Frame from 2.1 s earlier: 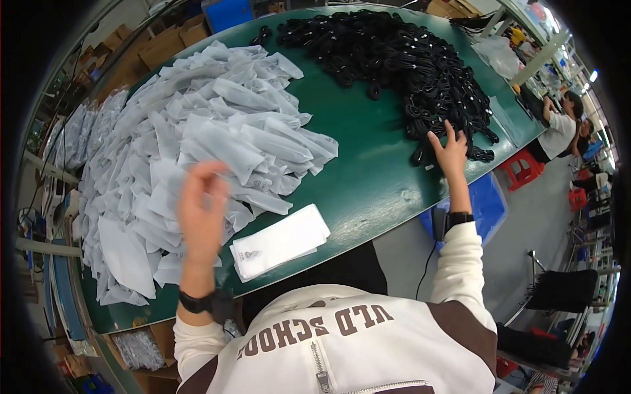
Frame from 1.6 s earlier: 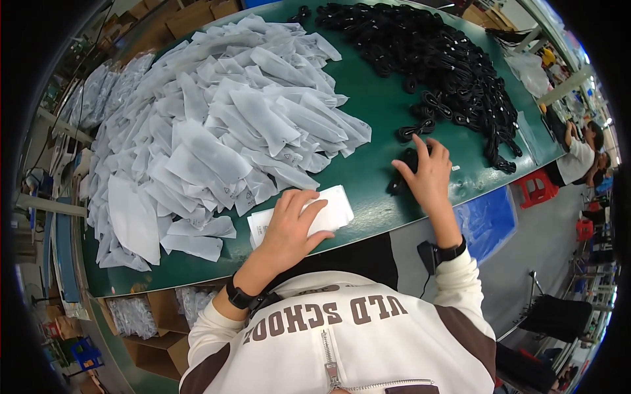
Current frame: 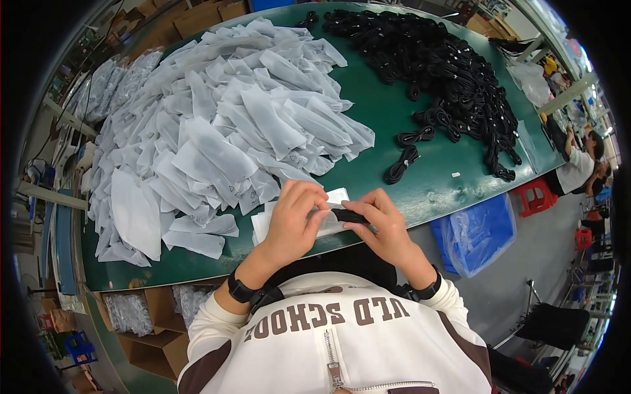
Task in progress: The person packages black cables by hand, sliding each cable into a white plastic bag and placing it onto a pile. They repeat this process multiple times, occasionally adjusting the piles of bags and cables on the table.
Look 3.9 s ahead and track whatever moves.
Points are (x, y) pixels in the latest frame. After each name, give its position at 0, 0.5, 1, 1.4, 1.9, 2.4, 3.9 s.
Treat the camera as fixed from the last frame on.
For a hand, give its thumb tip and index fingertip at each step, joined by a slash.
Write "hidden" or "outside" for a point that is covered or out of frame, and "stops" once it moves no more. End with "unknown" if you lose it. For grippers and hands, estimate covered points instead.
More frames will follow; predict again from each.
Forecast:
coiled black cable: (401, 164) (402, 167) (381, 193) (371, 208) (367, 232) (325, 190) hidden
coiled black cable: (415, 136) (415, 136) (415, 136) (415, 136) (415, 136) (415, 136) (369, 225)
white plastic bag: (304, 217) (228, 137) (241, 134) (241, 134) (241, 134) (241, 134) hidden
white plastic bag: hidden (307, 216) (305, 219) (306, 218) (305, 217) (315, 198) (251, 135)
left hand: (325, 212)/(322, 208) (201, 128)/(201, 120) (338, 217)/(334, 212) (338, 214)/(334, 212) (341, 219)/(340, 219) (310, 179)/(309, 177) (333, 224)/(332, 221)
right hand: (350, 224)/(347, 202) (416, 172)/(405, 151) (384, 202)/(381, 189) (375, 218)/(371, 205) (367, 229)/(361, 225) (360, 206)/(357, 177) (373, 221)/(360, 218)

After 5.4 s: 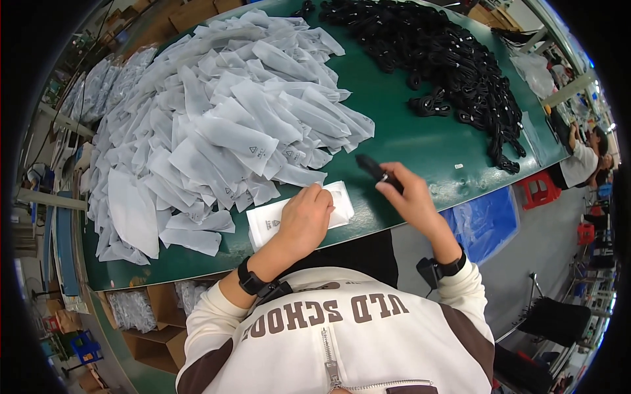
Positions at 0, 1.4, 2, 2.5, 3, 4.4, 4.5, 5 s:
stack of flat white bags: (299, 215) (299, 215) (299, 215) (299, 215) (299, 215) (329, 199) (331, 200) (324, 214)
pile of bagged cables: (217, 130) (217, 130) (206, 123) (207, 112) (212, 106) (211, 121) stops
coiled black cable: (380, 174) (336, 186) hidden hidden hidden hidden hidden hidden
white plastic bag: (304, 212) (324, 188) hidden hidden hidden hidden hidden hidden
left hand: (333, 210)/(329, 203) (322, 175)/(316, 174) (277, 182)/(291, 129) (256, 133)/(278, 94) (262, 155)/(274, 111) (325, 231)/(326, 189) (326, 233)/(327, 190) (289, 262)/(285, 208)
right hand: (382, 185)/(381, 166) (357, 203)/(352, 175) (321, 181)/(311, 123) (301, 136)/(296, 88) (442, 61)/(462, 46) (453, 203)/(453, 198) (447, 216)/(445, 212) (374, 287)/(373, 292)

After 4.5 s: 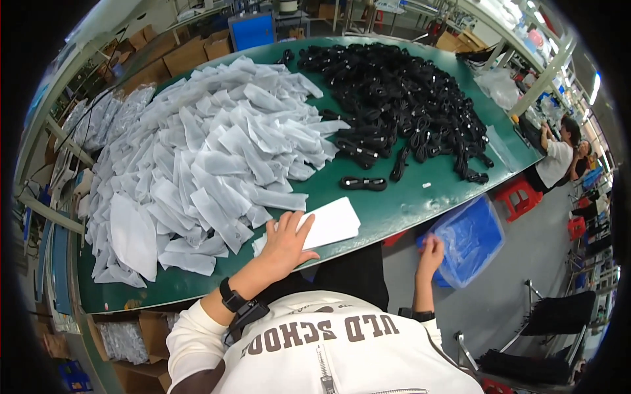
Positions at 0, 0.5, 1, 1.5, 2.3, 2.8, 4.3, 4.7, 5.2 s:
stack of flat white bags: (314, 228) (308, 243) (306, 272) (298, 247) (299, 237) stops
coiled black cable: (363, 183) (363, 183) (363, 183) (363, 183) (363, 192) (373, 208) hidden hidden hidden
coiled black cable: hidden hidden hidden hidden hidden hidden (367, 159) (371, 199) (371, 223)
white plastic bag: hidden hidden hidden hidden (307, 231) (311, 232) (280, 137) hidden hidden
left hand: (312, 258)/(310, 219) (279, 287)/(274, 237) (265, 290)/(270, 266) (277, 286)/(271, 235) (344, 222)/(341, 218) (347, 219)/(345, 218) (329, 201)/(325, 193) (345, 223)/(341, 221) (349, 221)/(346, 218)
right hand: (424, 235)/(423, 232) (366, 317)/(365, 322) (385, 304)/(384, 310) (417, 257)/(413, 261) (375, 199)/(372, 193) (390, 212)/(380, 208) (369, 160)/(368, 151) (386, 203)/(379, 193) (380, 225)/(370, 215)

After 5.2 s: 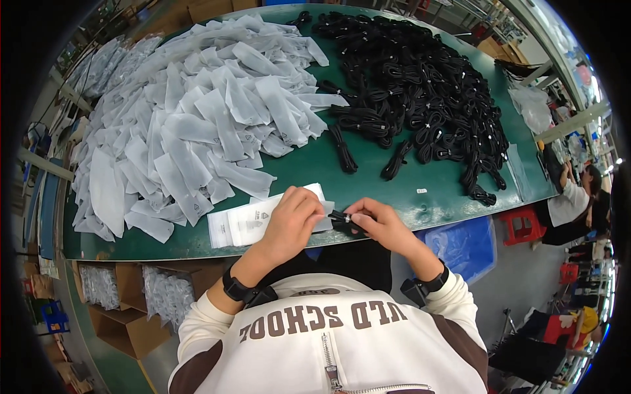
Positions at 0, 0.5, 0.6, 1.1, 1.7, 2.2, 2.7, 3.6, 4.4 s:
coiled black cable: (342, 149) (347, 135) (348, 133) (333, 167) (351, 202) (351, 210) (348, 210) (343, 222) hidden
white plastic bag: (279, 219) (234, 163) (233, 136) (229, 147) (225, 162) (225, 162) (225, 162) hidden hidden
white plastic bag: hidden hidden hidden (293, 213) (276, 217) (279, 216) (279, 216) (293, 214) hidden
left hand: (318, 213)/(315, 210) (228, 126)/(232, 121) (212, 108)/(213, 98) (297, 219)/(294, 216) (314, 218)/(311, 211) (315, 217)/(314, 210) (314, 213)/(310, 210) (315, 212)/(313, 211) (223, 91)/(223, 88)
right hand: (355, 225)/(345, 211) (328, 164)/(333, 137) (334, 161)/(339, 139) (339, 181)/(339, 171) (366, 209)/(362, 197) (365, 218)/(361, 204) (361, 219)/(360, 204) (345, 228)/(342, 214) (359, 156)/(372, 141)

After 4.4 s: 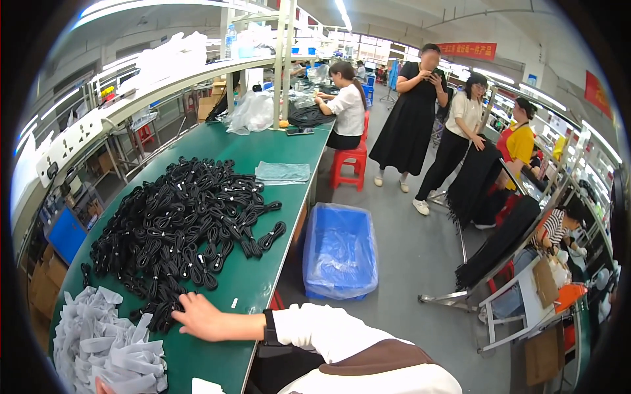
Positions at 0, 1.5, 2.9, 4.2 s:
coiled black cable: (174, 313) (225, 379) (178, 387) hidden
left hand: (108, 386)/(106, 382) outside (172, 391)/(175, 385) (197, 386)/(188, 375)
right hand: (188, 335)/(181, 319) (232, 379)/(219, 374) outside/(184, 385) (184, 385)/(188, 375)

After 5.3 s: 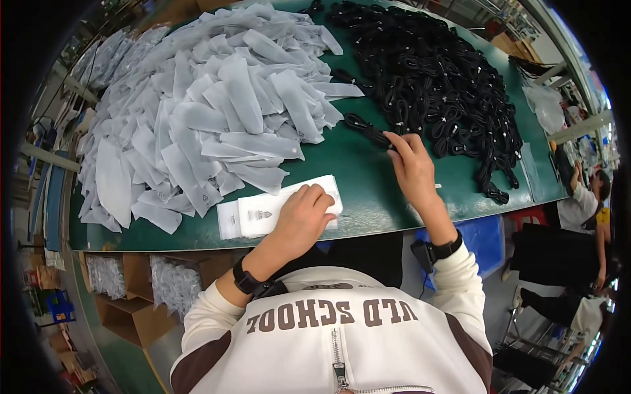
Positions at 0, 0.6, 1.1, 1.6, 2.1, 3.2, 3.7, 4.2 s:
coiled black cable: (394, 145) (352, 213) (328, 173) hidden hidden hidden hidden hidden
coiled black cable: (365, 129) (365, 129) (365, 129) (374, 152) (364, 209) hidden hidden hidden
coiled black cable: hidden hidden hidden hidden hidden hidden (415, 152) (358, 205)
white plastic bag: (288, 207) (288, 212) (318, 184) (274, 106) hidden hidden hidden hidden
white plastic bag: hidden hidden hidden (289, 207) (288, 207) (320, 153) (264, 118) (264, 118)
left hand: (332, 214)/(329, 207) (328, 206)/(326, 204) (309, 161)/(306, 158) (329, 210)/(327, 199) (323, 204)/(321, 200) (303, 126)/(304, 125) (322, 203)/(320, 192) (320, 205)/(318, 203)
right hand: (392, 155)/(390, 134) (366, 220)/(359, 202) (358, 191)/(357, 159) (385, 167)/(383, 155) (392, 215)/(381, 204) (368, 172)/(364, 153) (409, 154)/(414, 144) (383, 207)/(379, 200)

